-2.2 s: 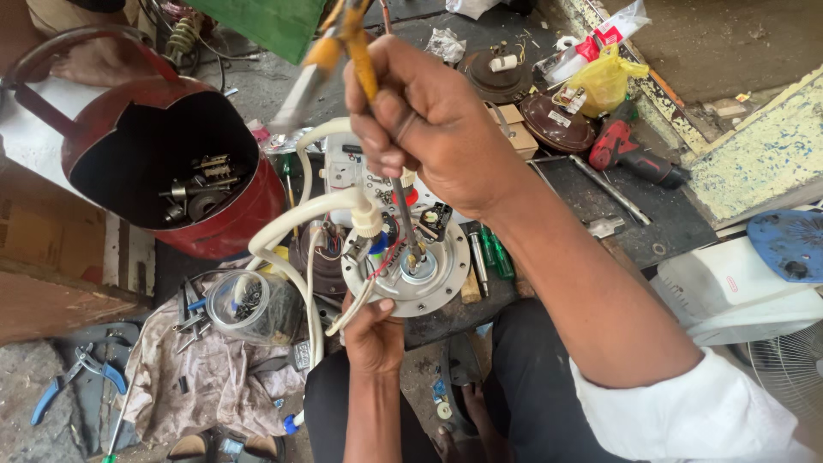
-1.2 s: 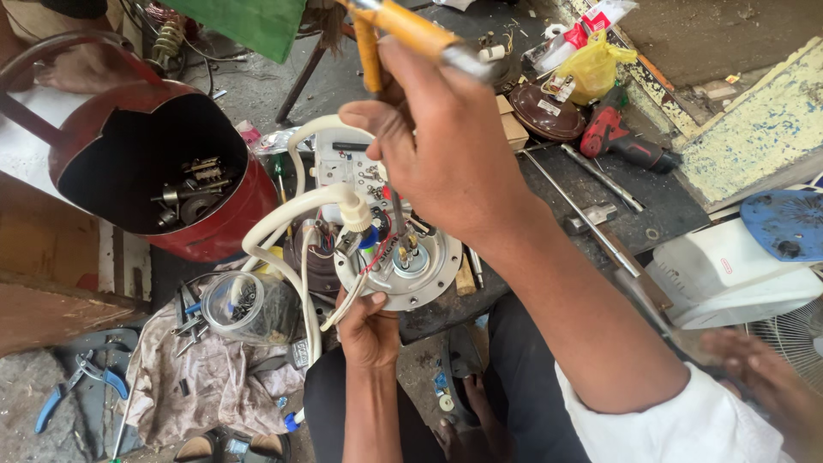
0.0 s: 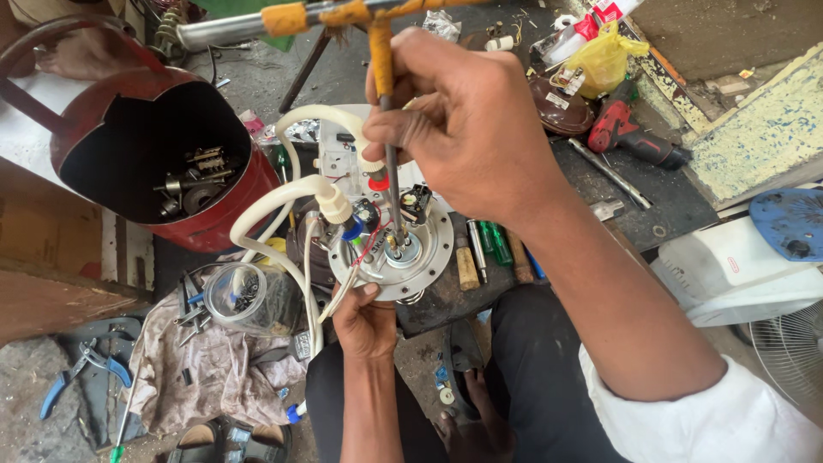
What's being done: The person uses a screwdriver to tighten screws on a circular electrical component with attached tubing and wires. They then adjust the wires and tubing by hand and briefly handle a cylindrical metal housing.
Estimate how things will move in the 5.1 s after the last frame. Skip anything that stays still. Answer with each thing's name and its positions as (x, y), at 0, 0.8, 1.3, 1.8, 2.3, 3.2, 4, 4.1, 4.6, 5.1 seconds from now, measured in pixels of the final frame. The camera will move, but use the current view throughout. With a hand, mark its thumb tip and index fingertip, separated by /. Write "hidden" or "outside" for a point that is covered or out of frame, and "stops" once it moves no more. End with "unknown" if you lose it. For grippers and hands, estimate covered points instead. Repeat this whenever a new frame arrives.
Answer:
T-handle socket wrench with yellow grip: (383, 80) (343, 88) (351, 93) (347, 92) (356, 99) (397, 79) (416, 83) (413, 78) (413, 97) (443, 100)
round metal flange assembly with white tubes and wires: (391, 247) (398, 252) (395, 250) (395, 247) (399, 249) (407, 243) (409, 239) (407, 238) (407, 239) (392, 236)
left hand: (371, 289)/(363, 255) (375, 291)/(368, 253) (373, 290)/(363, 255) (374, 287)/(366, 251) (375, 291)/(365, 254) (384, 283)/(376, 248) (389, 278)/(379, 245) (389, 277)/(381, 245) (388, 279)/(375, 245) (380, 279)/(369, 245)
right hand: (369, 113)/(376, 98) (328, 129)/(345, 87) (364, 130)/(368, 129) (317, 122)/(327, 95) (372, 49)/(344, 70) (457, 162)/(414, 110) (446, 398)/(470, 347) (450, 375)/(469, 315) (455, 124)/(393, 45) (496, 114)/(442, 65)

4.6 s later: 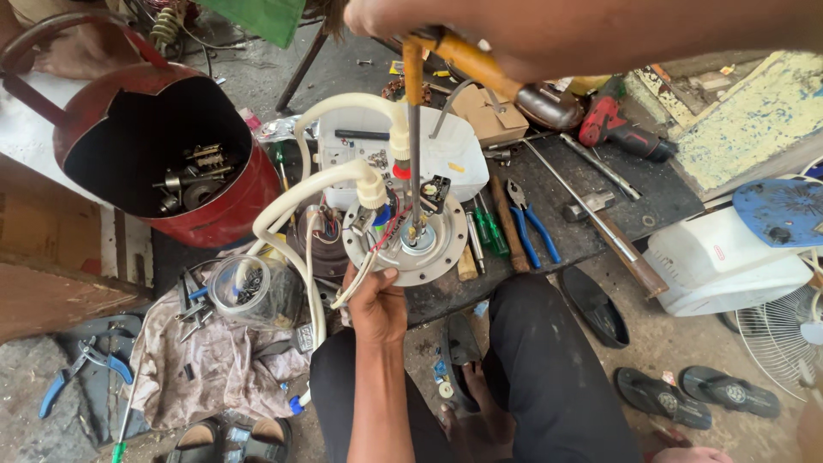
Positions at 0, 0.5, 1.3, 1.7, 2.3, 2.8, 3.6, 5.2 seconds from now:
T-handle socket wrench with yellow grip: (414, 87) (443, 90) (413, 93) (435, 116) (376, 85) (342, 87) hidden (496, 110)
round metal flange assembly with white tubes and wires: (405, 233) (391, 230) (387, 231) (377, 230) (379, 231) (378, 229) (379, 230) (407, 234)
left hand: (387, 272)/(374, 239) (379, 272)/(368, 239) (372, 273)/(360, 239) (366, 273)/(349, 243) (366, 272)/(353, 241) (364, 266)/(351, 235) (368, 269)/(354, 240) (397, 268)/(385, 241)
right hand: (455, 113)/(395, 37) (493, 102)/(442, 56) (433, 99)/(369, 63) (406, 70)/(423, 41) outside/(355, 52) (336, 7)/(322, 36) unknown

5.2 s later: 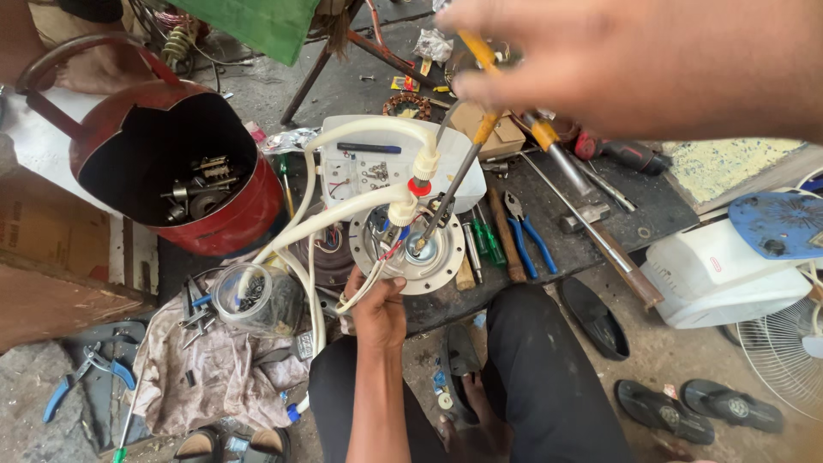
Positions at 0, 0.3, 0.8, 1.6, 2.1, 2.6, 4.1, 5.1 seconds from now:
T-handle socket wrench with yellow grip: (487, 126) (476, 132) (487, 156) (457, 139) (492, 176) (482, 178) (479, 217) (556, 330)
round metal flange assembly with white tubes and wires: (406, 244) (404, 244) (406, 247) (400, 247) (404, 244) (404, 248) (401, 251) (423, 268)
left hand: (397, 277)/(384, 251) (392, 281)/(381, 251) (394, 282)/(382, 254) (389, 284)/(377, 256) (394, 284)/(383, 254) (390, 283)/(379, 256) (394, 281)/(376, 257) (411, 287)/(397, 280)
right hand: (522, 93)/(453, 71) (542, 123)/(483, 105) (462, 148)/(459, 82) (484, 112)/(421, 82) (480, 163)/(514, 113) (515, 166)/(459, 123) (520, 236)/(483, 191) (567, 360)/(545, 325)

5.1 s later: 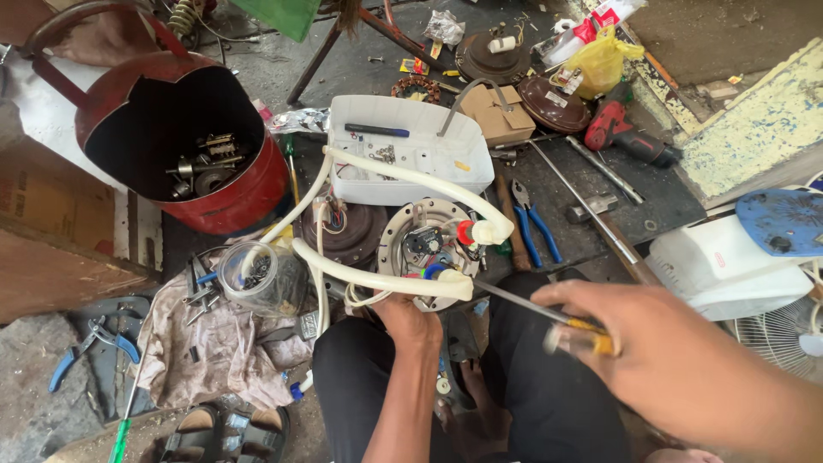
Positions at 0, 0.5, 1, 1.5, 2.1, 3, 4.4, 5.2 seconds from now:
T-handle socket wrench with yellow grip: (559, 318) (544, 262) (442, 150) (401, 74) (386, 58) (390, 46) (429, 87) (405, 100)
round metal flange assembly with white tubes and wires: (428, 253) (421, 247) (396, 224) (394, 211) (394, 208) (382, 208) (407, 207) (398, 213)
left hand: (415, 272)/(401, 265) (406, 260)/(394, 232) (374, 216)/(359, 199) (371, 197)/(351, 176) (373, 129)/(328, 82) (373, 116)/(368, 101) (437, 106)/(420, 70) (427, 120)/(403, 73)
right hand: (570, 348)/(549, 313) (488, 277)/(452, 215) (365, 25)/(377, 98) outside outside/(356, 0) outside (393, 29)/(429, 27) (436, 50)/(430, 38)

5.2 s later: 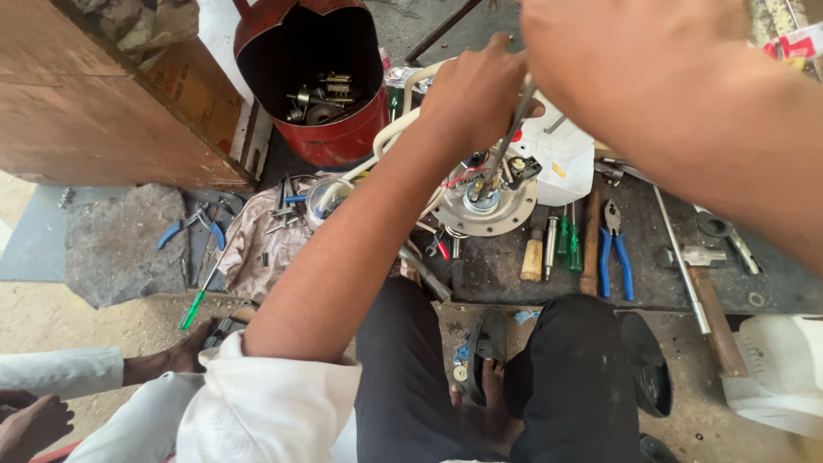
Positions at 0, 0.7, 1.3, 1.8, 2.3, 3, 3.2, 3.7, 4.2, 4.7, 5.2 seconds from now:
T-handle socket wrench with yellow grip: (531, 85) (504, 70) (526, 54) (515, 66) (505, 77) (532, 98) (540, 94) (519, 115) (544, 130) (557, 149) (559, 140)
round metal flange assembly with white tubes and wires: (482, 195) (471, 199) (475, 195) (468, 193) (467, 195) (477, 200) (479, 198) (476, 205) (479, 215) (479, 222) (485, 221)
left hand: (544, 112)/(536, 57) (527, 117)/(507, 88) (529, 121)/(503, 88) (501, 109)/(499, 74) (493, 108)/(508, 62) (492, 138)/(445, 85) (479, 75)/(482, 58) (505, 118)/(508, 80) (487, 178)/(537, 85) (514, 169)/(532, 115) (534, 136)/(538, 133)
right hand: (584, 39)/(582, 25) (505, 12)/(496, 2) outside outside (512, 97)/(504, 48) (509, 140)/(556, 97) (490, 128)/(546, 100) (465, 145)/(530, 116) (584, 154)/(543, 144) (589, 178)/(569, 147) (530, 143)/(582, 102)

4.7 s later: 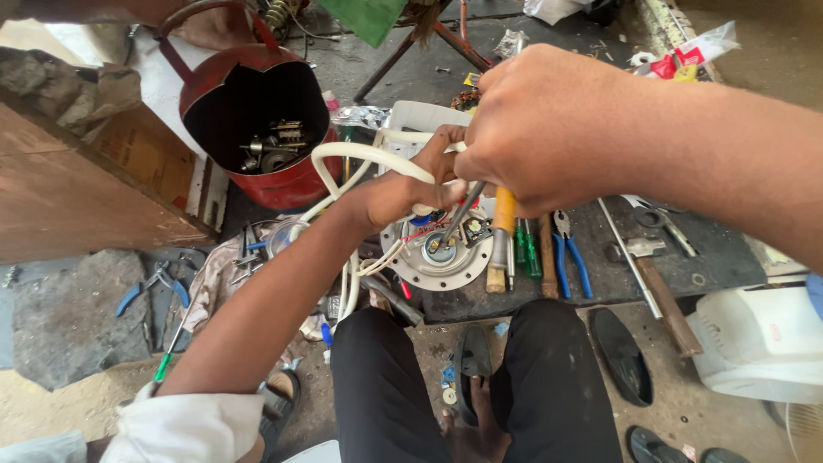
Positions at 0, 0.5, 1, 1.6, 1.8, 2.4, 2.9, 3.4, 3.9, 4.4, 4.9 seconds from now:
T-handle socket wrench with yellow grip: (491, 170) (491, 162) (428, 143) (471, 99) (465, 125) (470, 104) (497, 87) (495, 98) (476, 117) (467, 114) (455, 102)
round metal flange assembly with white tubes and wires: (436, 244) (442, 241) (422, 238) (440, 229) (435, 237) (436, 231) (452, 224) (454, 223) (439, 235) (441, 234) (438, 227)
left hand: (462, 190)/(471, 140) (473, 159)/(480, 155) (422, 195)/(435, 119) (452, 134)/(439, 103) (458, 178)/(440, 105) (445, 188)/(420, 121) (477, 167)/(437, 93) (481, 158)/(432, 90) (441, 197)/(422, 110) (441, 192)/(407, 114) (434, 177)/(402, 110)
right hand: (523, 192)/(501, 166) (466, 167)/(505, 126) (432, 122)/(450, 111) (455, 64)/(479, 61) (437, 89)/(404, 42) (458, 37)/(463, 43) outside/(490, 11) outside/(523, 12) (494, 114)/(468, 87) (435, 86)/(442, 71) (436, 68)/(454, 62)

